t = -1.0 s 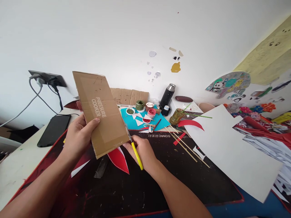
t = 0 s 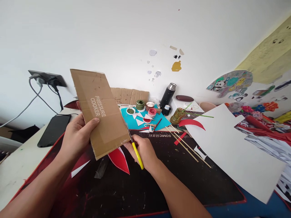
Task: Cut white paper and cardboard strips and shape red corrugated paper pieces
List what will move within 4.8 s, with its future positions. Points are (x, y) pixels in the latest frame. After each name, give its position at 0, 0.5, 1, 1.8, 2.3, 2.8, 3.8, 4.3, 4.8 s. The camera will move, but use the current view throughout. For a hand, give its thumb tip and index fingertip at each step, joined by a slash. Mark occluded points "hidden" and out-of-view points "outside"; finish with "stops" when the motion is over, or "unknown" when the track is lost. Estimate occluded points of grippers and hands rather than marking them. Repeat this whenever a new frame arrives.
brown cardboard piece printed PRESSURE COOKER: (100, 113) (98, 112) (102, 114) (103, 115) (103, 114) (103, 114) (103, 115) (102, 113) (112, 116)
left hand: (103, 117)/(100, 114) (100, 116)/(97, 112) (104, 119)/(101, 115) (103, 119)/(101, 115) (104, 119)/(101, 116) (104, 119)/(101, 115) (102, 117)/(99, 116) (101, 118)/(98, 116) (114, 128)/(109, 122)
right hand: (122, 144)/(129, 148) (116, 152)/(125, 148) (117, 151)/(128, 150) (117, 150)/(130, 151) (116, 152)/(130, 152) (118, 151)/(132, 152) (122, 144)/(127, 151) (121, 149)/(124, 149) (126, 138)/(130, 146)

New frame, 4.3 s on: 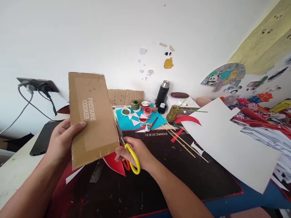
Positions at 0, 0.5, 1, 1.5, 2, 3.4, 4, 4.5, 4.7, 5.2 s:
brown cardboard piece printed PRESSURE COOKER: (92, 116) (102, 118) (96, 116) (101, 120) (103, 121) (102, 120) (105, 122) stops
scissors with yellow and red handles: (124, 146) (129, 142) (127, 144) (129, 143) stops
left hand: (90, 121)/(88, 119) (104, 130)/(100, 125) (97, 126)/(94, 122) (104, 128)/(100, 122) (104, 128)/(101, 123) (101, 126)/(98, 122) (106, 127)/(104, 123) stops
right hand: (113, 151)/(118, 150) (119, 140)/(124, 147) (114, 146)/(127, 149) (117, 143)/(129, 147) (120, 139)/(129, 148) (116, 144)/(131, 148) (119, 140)/(131, 147) stops

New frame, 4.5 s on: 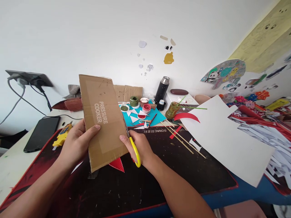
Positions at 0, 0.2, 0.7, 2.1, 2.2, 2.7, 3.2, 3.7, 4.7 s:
brown cardboard piece printed PRESSURE COOKER: (103, 119) (103, 118) (103, 119) (101, 118) (99, 118) (103, 121) (109, 123) stops
left hand: (104, 123)/(101, 120) (104, 123)/(101, 120) (103, 123)/(101, 121) (100, 122)/(96, 119) (98, 122)/(95, 120) (101, 125)/(100, 119) (108, 130)/(106, 123) (111, 133)/(107, 123) (110, 131)/(107, 123)
right hand: (119, 136)/(131, 144) (119, 136)/(131, 145) (119, 136)/(130, 145) (122, 133)/(124, 144) (121, 133)/(123, 144) (119, 136)/(129, 146) (121, 133)/(130, 143) (123, 132)/(130, 143) (124, 132)/(128, 143)

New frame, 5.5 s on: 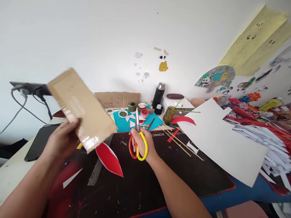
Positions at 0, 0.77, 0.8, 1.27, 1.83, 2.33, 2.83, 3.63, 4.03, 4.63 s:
brown cardboard piece printed PRESSURE COOKER: (83, 109) (115, 129) (115, 129) (121, 127) (122, 125) (122, 126) (122, 127) stops
reddish-brown model boat: (60, 114) (60, 114) (60, 114) (60, 114) (80, 109) (81, 109) (85, 115) (87, 115) (86, 115) (84, 115)
left hand: (84, 118)/(85, 115) (108, 138)/(112, 140) (108, 138)/(112, 140) (91, 117)/(91, 114) (90, 114)/(77, 101) (84, 114)/(80, 106) (79, 119)/(87, 111) (87, 120)/(93, 112) unknown
right hand: (131, 128)/(131, 136) (132, 127)/(134, 134) (132, 127)/(134, 134) (133, 127)/(137, 134) stops

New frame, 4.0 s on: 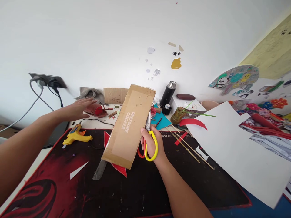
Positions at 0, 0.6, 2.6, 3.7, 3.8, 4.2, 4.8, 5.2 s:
brown cardboard piece printed PRESSURE COOKER: (130, 125) (130, 127) (127, 129) (126, 130) (127, 130) (126, 130) (105, 116) (110, 118)
reddish-brown model boat: (95, 110) (92, 109) (100, 104) (104, 107) (79, 113) stops
right hand: (140, 128)/(144, 134) (140, 128)/(143, 134) (138, 131)/(141, 136) (137, 131)/(141, 137) (138, 130)/(141, 136) (141, 127)/(143, 134) (145, 125)/(144, 130) (143, 127)/(142, 134)

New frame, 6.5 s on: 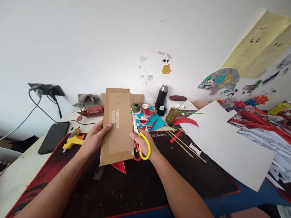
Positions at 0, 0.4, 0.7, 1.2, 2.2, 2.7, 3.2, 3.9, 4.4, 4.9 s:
brown cardboard piece printed PRESSURE COOKER: (117, 125) (113, 123) (107, 118) (106, 111) (75, 143) (104, 158) (114, 157) (128, 153) (143, 160) (152, 170)
scissors with yellow and red handles: (137, 133) (140, 131) (139, 131) (141, 130) (141, 129) (149, 127) (147, 127) (152, 136) (159, 143) (162, 150)
red leaf-shaped paper piece with white edge: (120, 167) (120, 167) (120, 167) (120, 167) (120, 167) (120, 167) (120, 167) (120, 167) (120, 167) (117, 157)
left hand: (115, 123)/(114, 123) (109, 120)/(109, 120) (103, 118)/(103, 116) (106, 119)/(107, 118) unknown
right hand: (129, 132)/(133, 139) (134, 129)/(132, 136) (134, 127)/(135, 138) (134, 128)/(138, 137) (136, 126)/(138, 137) (143, 124)/(145, 133) (143, 123)/(145, 133) (148, 133)/(147, 146) (151, 143)/(156, 152) (155, 150)/(162, 158)

